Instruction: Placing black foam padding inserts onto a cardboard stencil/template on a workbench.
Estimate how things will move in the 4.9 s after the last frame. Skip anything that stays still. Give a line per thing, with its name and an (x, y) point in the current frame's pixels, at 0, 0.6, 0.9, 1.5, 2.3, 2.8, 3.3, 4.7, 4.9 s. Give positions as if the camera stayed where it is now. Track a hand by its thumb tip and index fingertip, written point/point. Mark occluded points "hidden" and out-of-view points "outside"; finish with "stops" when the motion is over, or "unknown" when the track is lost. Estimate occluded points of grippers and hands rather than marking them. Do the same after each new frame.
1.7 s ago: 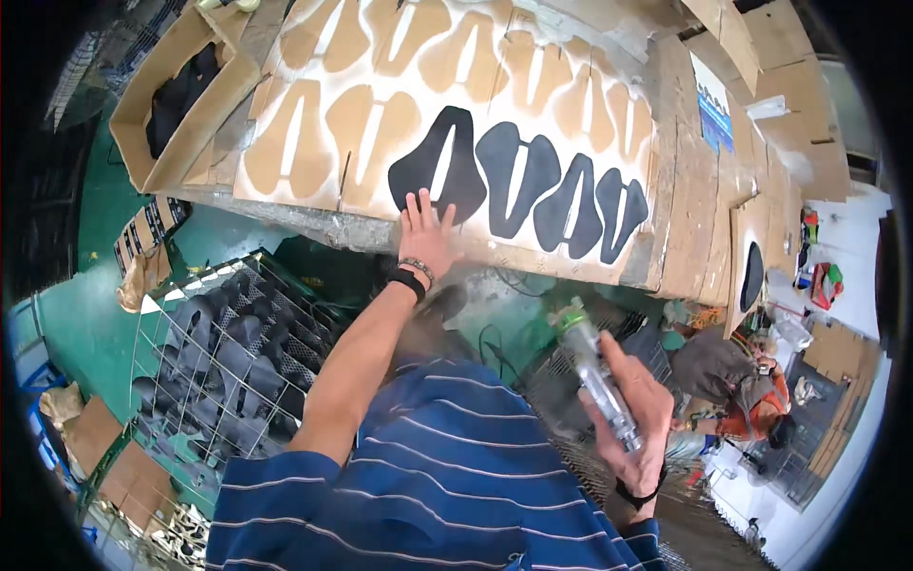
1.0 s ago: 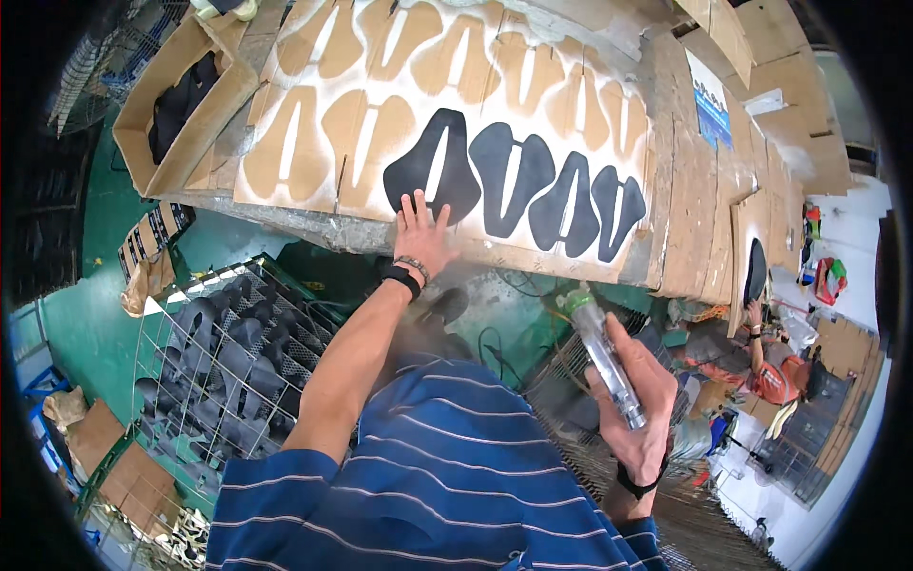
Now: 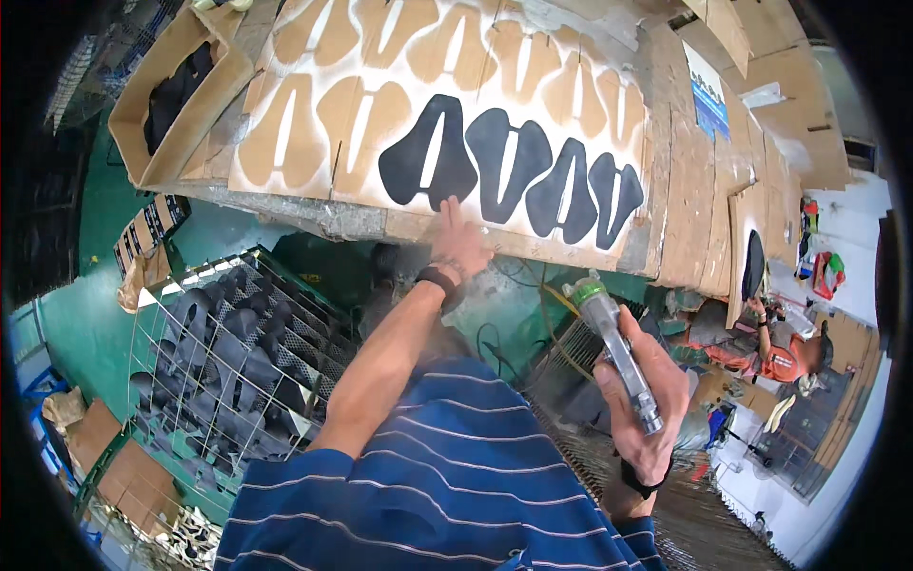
silver spray gun with green collar: (613, 347) (605, 355) (591, 353) (609, 355) (583, 379) (613, 343) (577, 382) (623, 344) (620, 355)
left hand: (487, 254)/(467, 229) (478, 259)/(463, 256) (478, 260)/(462, 258) (477, 261)/(463, 254) (476, 261)/(460, 252) (476, 261)/(461, 252) (477, 263)/(460, 252) (473, 265)/(458, 243) (471, 265)/(459, 242)
right hand: (599, 380)/(619, 315) (594, 394)/(602, 326) (578, 388)/(585, 320) (605, 383)/(613, 321) (590, 399)/(592, 333) (601, 367)/(615, 303) (586, 409)/(584, 347) (613, 363)/(629, 307) (613, 372)/(628, 318)

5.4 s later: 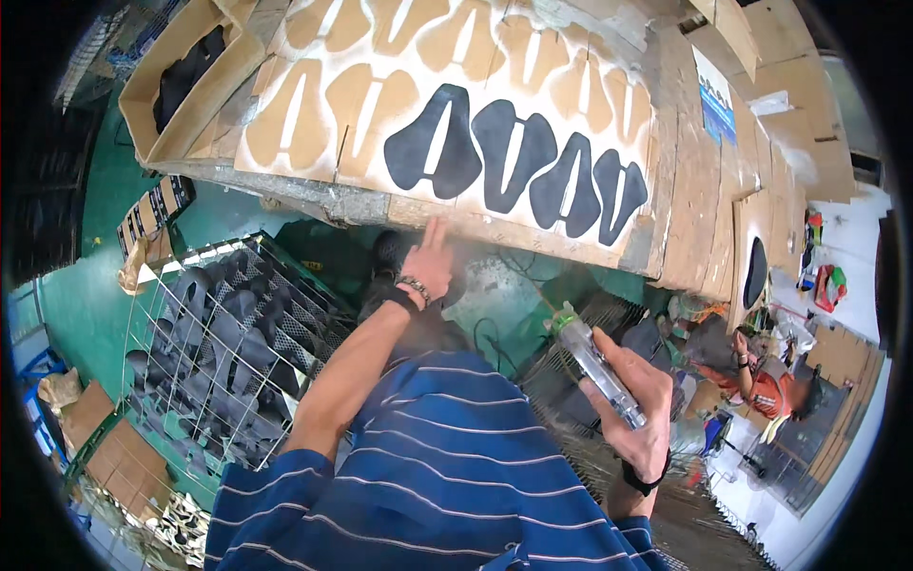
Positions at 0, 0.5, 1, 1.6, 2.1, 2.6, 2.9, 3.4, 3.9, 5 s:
silver spray gun with green collar: (593, 364) (599, 364) (625, 367) (618, 388) (626, 350) (622, 381) (615, 397) (628, 377) (595, 373) (580, 385)
left hand: (446, 276)/(440, 257) (433, 271)/(424, 259) (431, 273)/(423, 263) (431, 272)/(422, 263) (432, 271)/(421, 262) (430, 271)/(420, 262) (428, 271)/(419, 262) (428, 270)/(418, 260) (420, 280)/(419, 263) (344, 290)/(344, 291)
right hand: (589, 388)/(598, 334) (589, 386)/(604, 333) (609, 392)/(631, 340) (614, 413)/(627, 362) (610, 369)/(632, 321) (612, 404)/(626, 358) (610, 415)/(624, 369) (616, 399)/(637, 352) (600, 410)/(600, 341) (585, 411)/(594, 349)

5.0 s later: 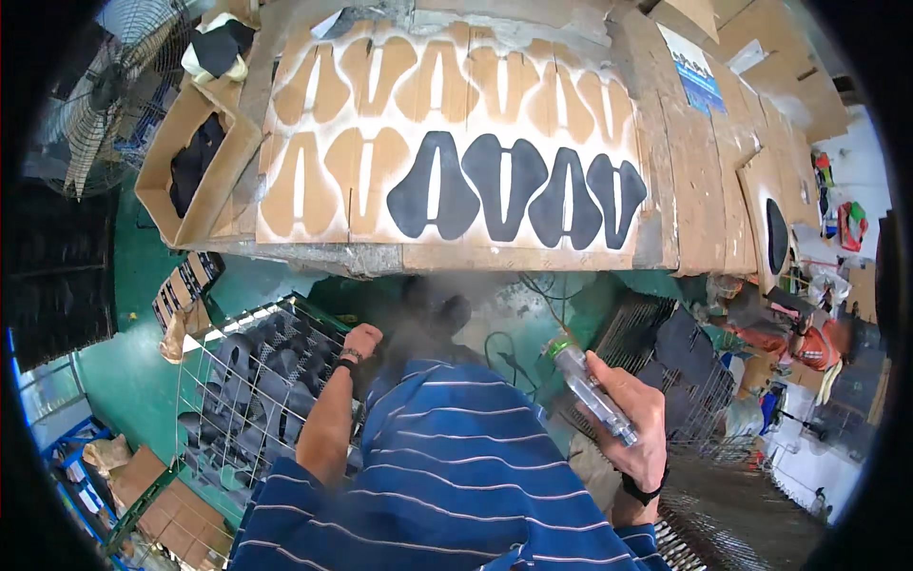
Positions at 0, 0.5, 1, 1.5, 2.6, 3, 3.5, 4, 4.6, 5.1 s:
silver spray gun with green collar: (586, 388) (607, 386) (600, 409) (537, 365) (477, 266) (469, 280) (468, 283) (460, 281) stops
black slotted foam insert: hidden hidden hidden hidden hidden hidden (197, 168) (203, 181) (301, 209) (360, 152)
left hand: (378, 335)/(378, 337) (371, 345)/(371, 344) (359, 325)/(356, 327) (300, 261)/(301, 256) (200, 183)/(199, 181) (230, 175)/(219, 168) (189, 155)/(190, 159) (170, 181)/(190, 166) (273, 185)/(293, 193) (341, 162)/(332, 153)
right hand: (597, 413)/(591, 353) (605, 415)/(611, 355) (603, 435)/(606, 382) (524, 389)/(543, 335) (473, 283)/(475, 257) (472, 291)/(472, 273) (469, 293)/(471, 278) (465, 287)/(469, 283) (465, 289)/(468, 285) (462, 291)/(462, 278)

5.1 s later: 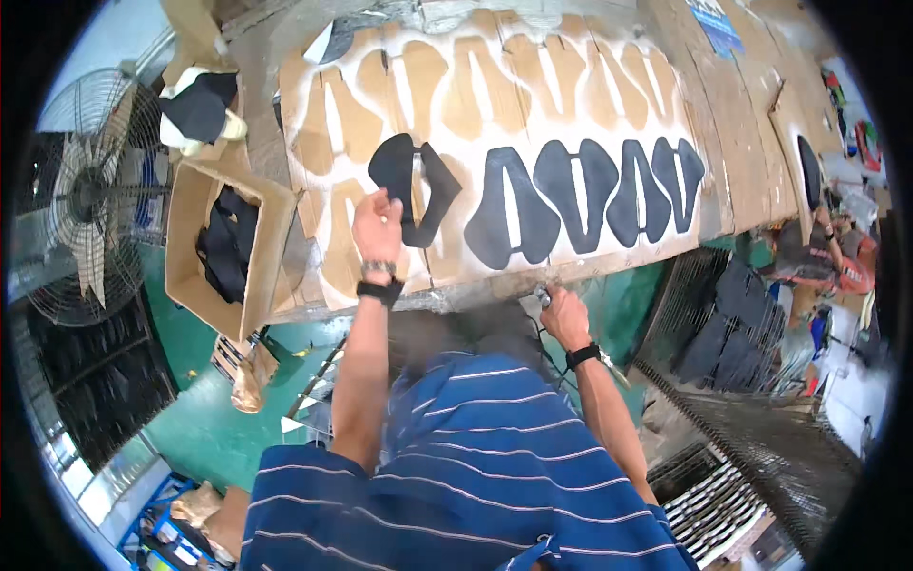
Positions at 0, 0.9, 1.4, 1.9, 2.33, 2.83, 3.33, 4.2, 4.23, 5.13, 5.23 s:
black slotted foam insert: (415, 187) (418, 179) (424, 206) (431, 227) (425, 221) (428, 214) (428, 211) stops
left hand: (397, 204)/(383, 194) (428, 224)/(433, 209) (448, 260)/(451, 245) (441, 199)/(441, 180) (439, 193)/(445, 182) (455, 176)/(457, 167) (399, 186)/(393, 178) (439, 167)/(440, 161) (439, 168)/(440, 162) (441, 265)/(423, 252) (433, 271)/(412, 264)

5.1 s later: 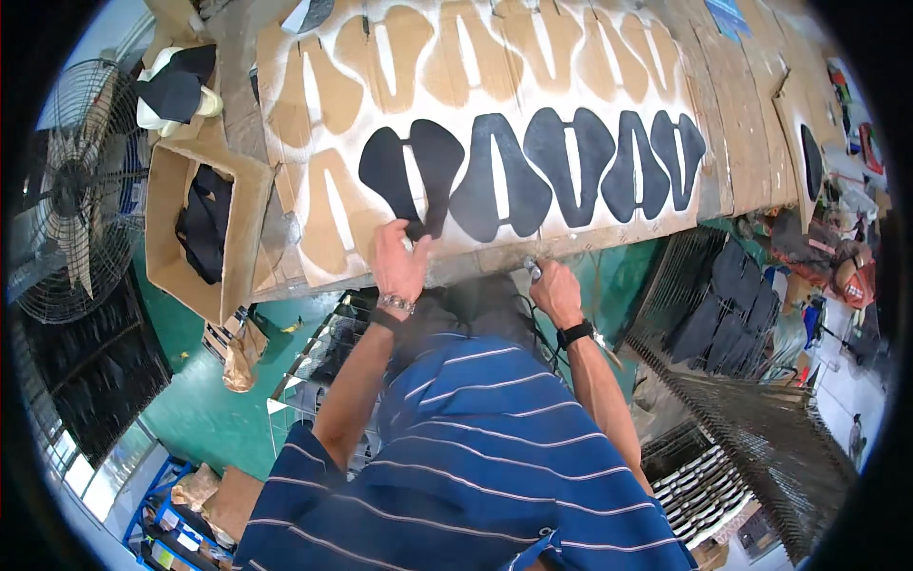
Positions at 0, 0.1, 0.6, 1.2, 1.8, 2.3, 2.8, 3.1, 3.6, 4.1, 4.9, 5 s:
silver spray gun with green collar: (532, 270) (532, 268) (533, 266) (531, 262) (542, 248) (585, 293) (585, 430) (575, 429) (591, 415) (611, 408) stops
left hand: (426, 238)/(406, 224) (418, 244)/(396, 237) (430, 234)/(423, 258) (432, 232)/(420, 251) (449, 266)/(432, 232) (453, 270)/(431, 230) (459, 275)/(440, 231) (454, 275)/(444, 231) (454, 280)/(442, 232) (456, 275)/(442, 231) (456, 278)/(449, 255) (456, 278)/(449, 256)
right hand: (540, 277)/(540, 273) (539, 277)/(540, 273) (542, 275)/(542, 271) (540, 269)/(544, 271) (550, 258)/(555, 251) (585, 309)/(578, 276) (605, 454)/(576, 397) (597, 455)/(574, 392) (597, 437)/(595, 381) (614, 434)/(616, 377) stops

